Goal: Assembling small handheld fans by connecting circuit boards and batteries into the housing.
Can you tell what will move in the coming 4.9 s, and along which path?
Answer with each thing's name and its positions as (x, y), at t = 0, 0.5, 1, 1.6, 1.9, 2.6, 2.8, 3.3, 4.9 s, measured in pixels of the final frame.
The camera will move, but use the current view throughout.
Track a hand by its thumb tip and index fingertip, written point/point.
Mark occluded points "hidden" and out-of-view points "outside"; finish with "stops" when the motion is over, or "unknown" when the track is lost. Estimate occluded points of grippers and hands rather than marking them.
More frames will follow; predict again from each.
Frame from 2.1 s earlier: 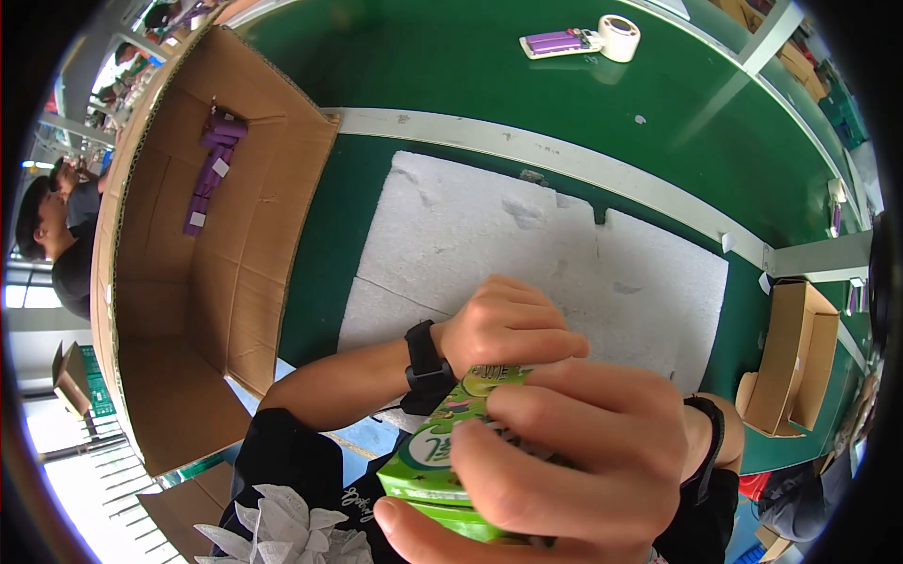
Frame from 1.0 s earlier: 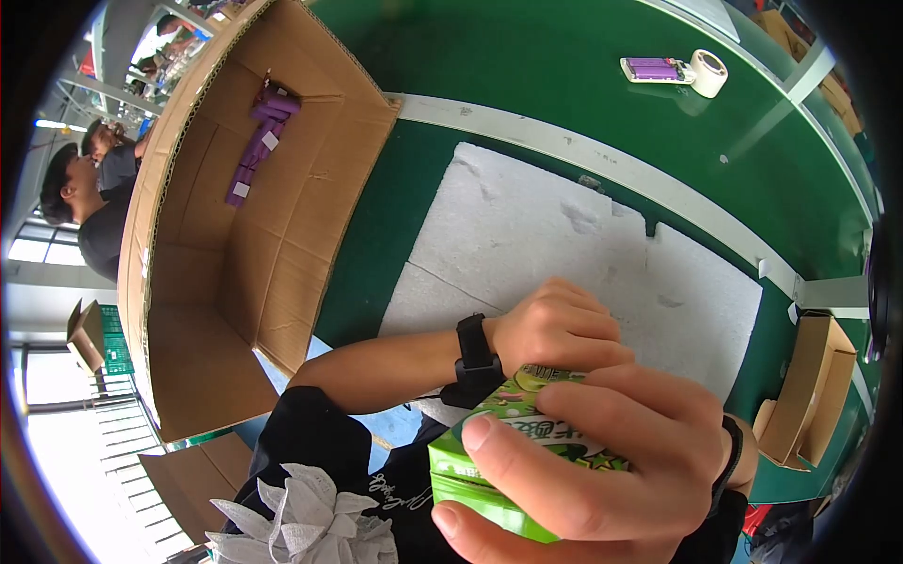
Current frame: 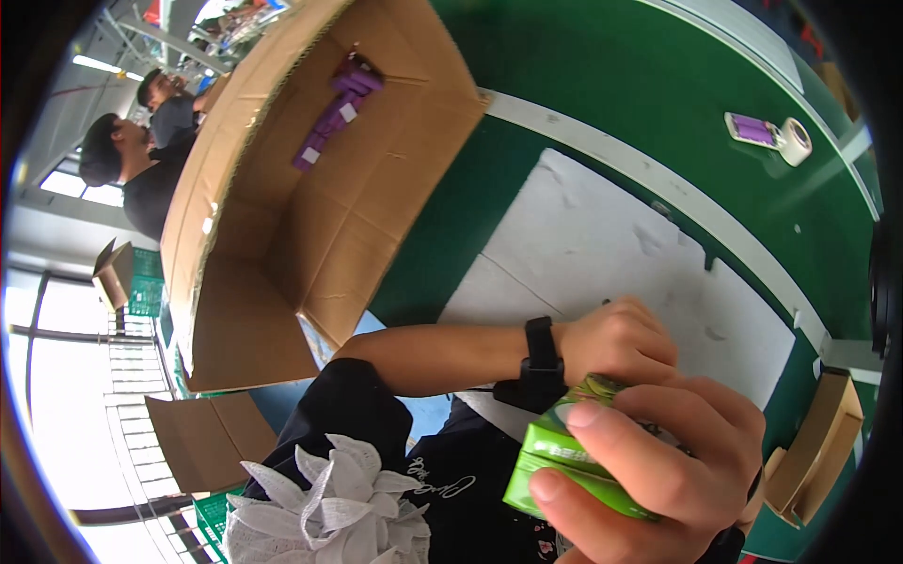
green drink carton: (581, 454) (588, 464) (583, 463) (587, 463) (588, 463) (656, 372) (681, 356) (843, 356) (831, 376)
left hand: (652, 397)/(666, 381) (660, 401)/(672, 389) (659, 405)/(675, 390) (664, 401)/(673, 387) (663, 403)/(672, 389) (675, 425)/(698, 391) (678, 433)/(716, 388) (682, 406)/(685, 372) (656, 219)/(663, 191)
right hand: (542, 478)/(564, 434) outside/(536, 496) outside/(529, 501) outside/(533, 492) outside/(546, 494) (617, 450)/(654, 364) (664, 419)/(698, 329) unknown

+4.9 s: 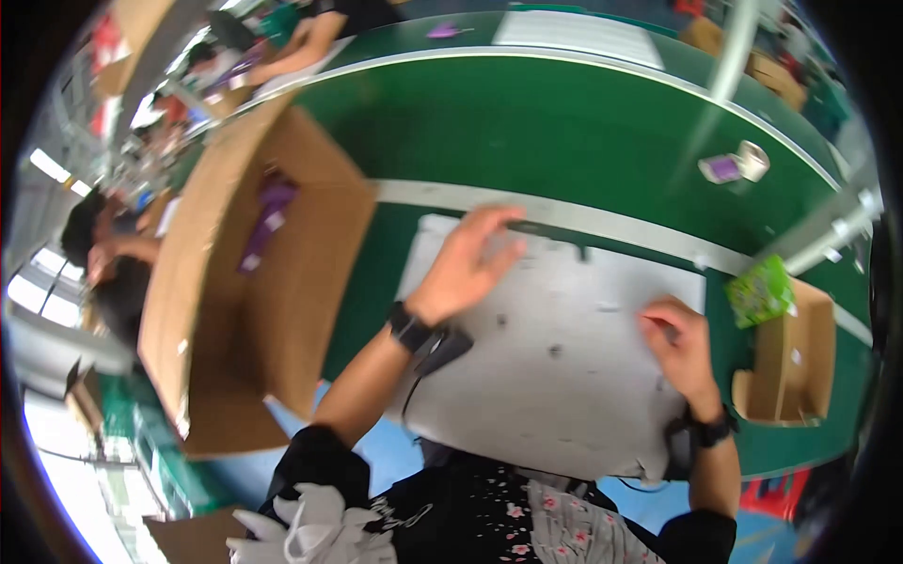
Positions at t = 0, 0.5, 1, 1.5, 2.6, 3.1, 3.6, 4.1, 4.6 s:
purple battery pack: hidden hidden hidden (321, 194) (595, 263) (579, 267) (573, 276) (561, 279) (561, 280)
left hand: (518, 242)/(520, 218) (280, 191)/(270, 179) (286, 195)/(284, 185) (293, 191)/(306, 184) (607, 272)/(623, 252) (591, 245)/(603, 249) (588, 240)/(584, 259) (586, 240)/(580, 269) (587, 239)/(577, 276)
right hand: (647, 323)/(647, 319) (642, 320)/(642, 317) (644, 319)/(642, 316) (643, 321)/(642, 313) (585, 285)/(584, 261) (577, 274)/(567, 264) (575, 272)/(566, 280) (557, 294)/(570, 296) (562, 291)/(567, 297)

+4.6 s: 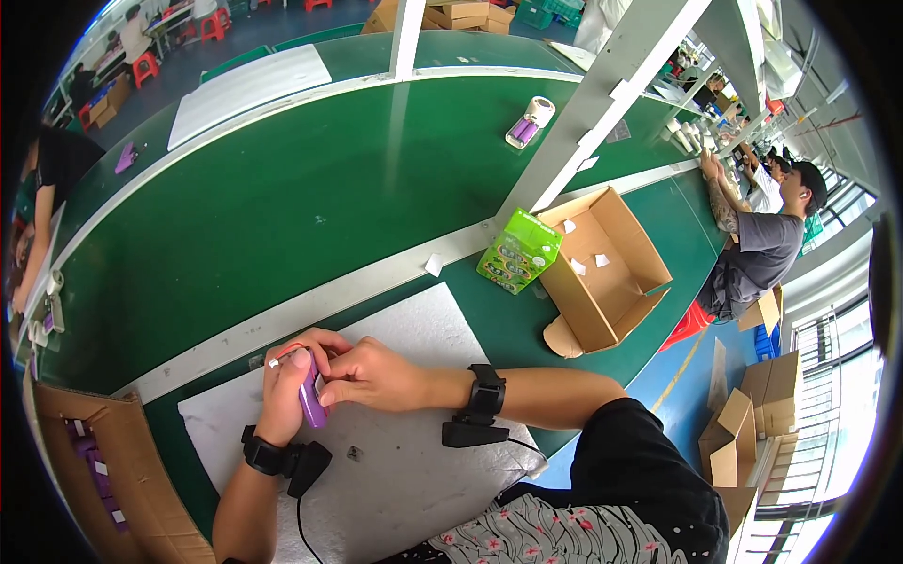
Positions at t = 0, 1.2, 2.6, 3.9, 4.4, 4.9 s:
purple battery pack: (310, 393) (310, 389) (332, 373) stops
left hand: (302, 348)/(323, 375) (303, 339)/(328, 355) (347, 346)/(364, 339) stops
right hand: (317, 404)/(331, 395) (322, 384)/(331, 392) (357, 378)/(349, 382) (346, 379)/(339, 387) (345, 373)/(339, 383) (351, 380)/(335, 385)

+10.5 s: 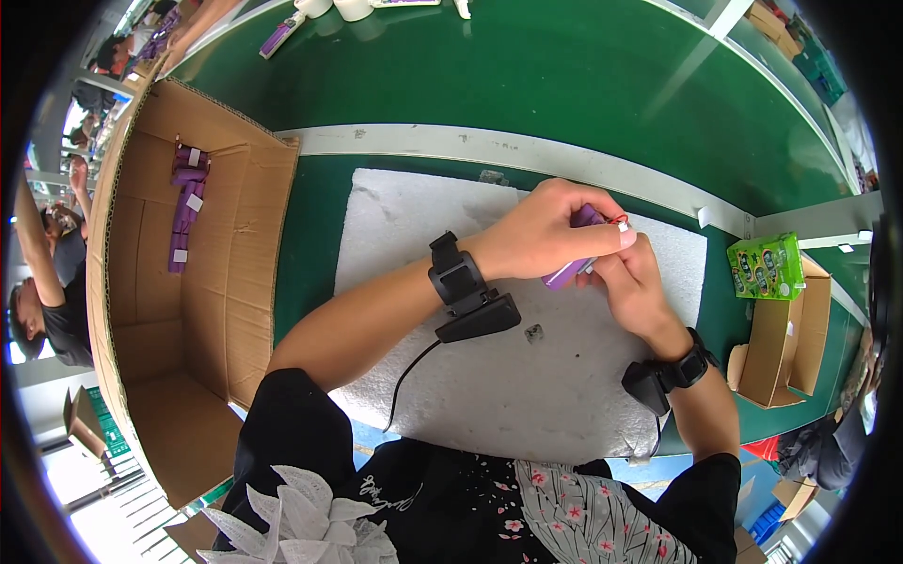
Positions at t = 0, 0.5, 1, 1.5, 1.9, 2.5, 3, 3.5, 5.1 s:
purple battery pack: (574, 247) (575, 246) (575, 244) (576, 241) (581, 227) (588, 216) (592, 215) (596, 215) (595, 208)
left hand: (626, 235)/(623, 240) (626, 233)/(630, 231) (622, 236)/(630, 218) (621, 232)/(633, 208) (624, 230)/(632, 194) (626, 230)/(632, 190) (625, 237)/(633, 187) (624, 247)/(633, 186) (625, 236)/(630, 213)

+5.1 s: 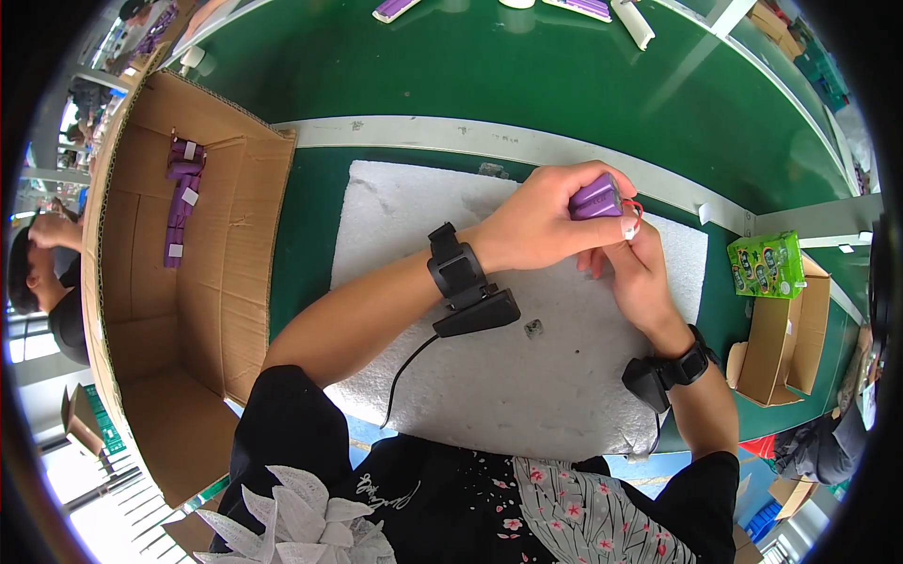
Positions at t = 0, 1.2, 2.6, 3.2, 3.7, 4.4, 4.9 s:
purple battery pack: (595, 202) (569, 124) (522, 161) (663, 243) (613, 320) (606, 331) (604, 327)
white handheld fan housing: (632, 23) (661, 23) (595, 271) (595, 271) (585, 278) stops
small green circuit board: hidden hidden (567, 281) (558, 286) (552, 289) (549, 296) (560, 296)
left hand: (626, 230)/(631, 206) (576, 103)/(593, 114) (558, 174)/(536, 109) (593, 272)/(611, 209) (552, 298)/(565, 285) (544, 310)/(567, 296) (555, 309)/(576, 295)
right hand: (604, 221)/(584, 232) (675, 53)/(689, 47) outside (653, 239)/(640, 202) (589, 301)/(599, 293) (581, 314)/(587, 304) (582, 316)/(587, 303)

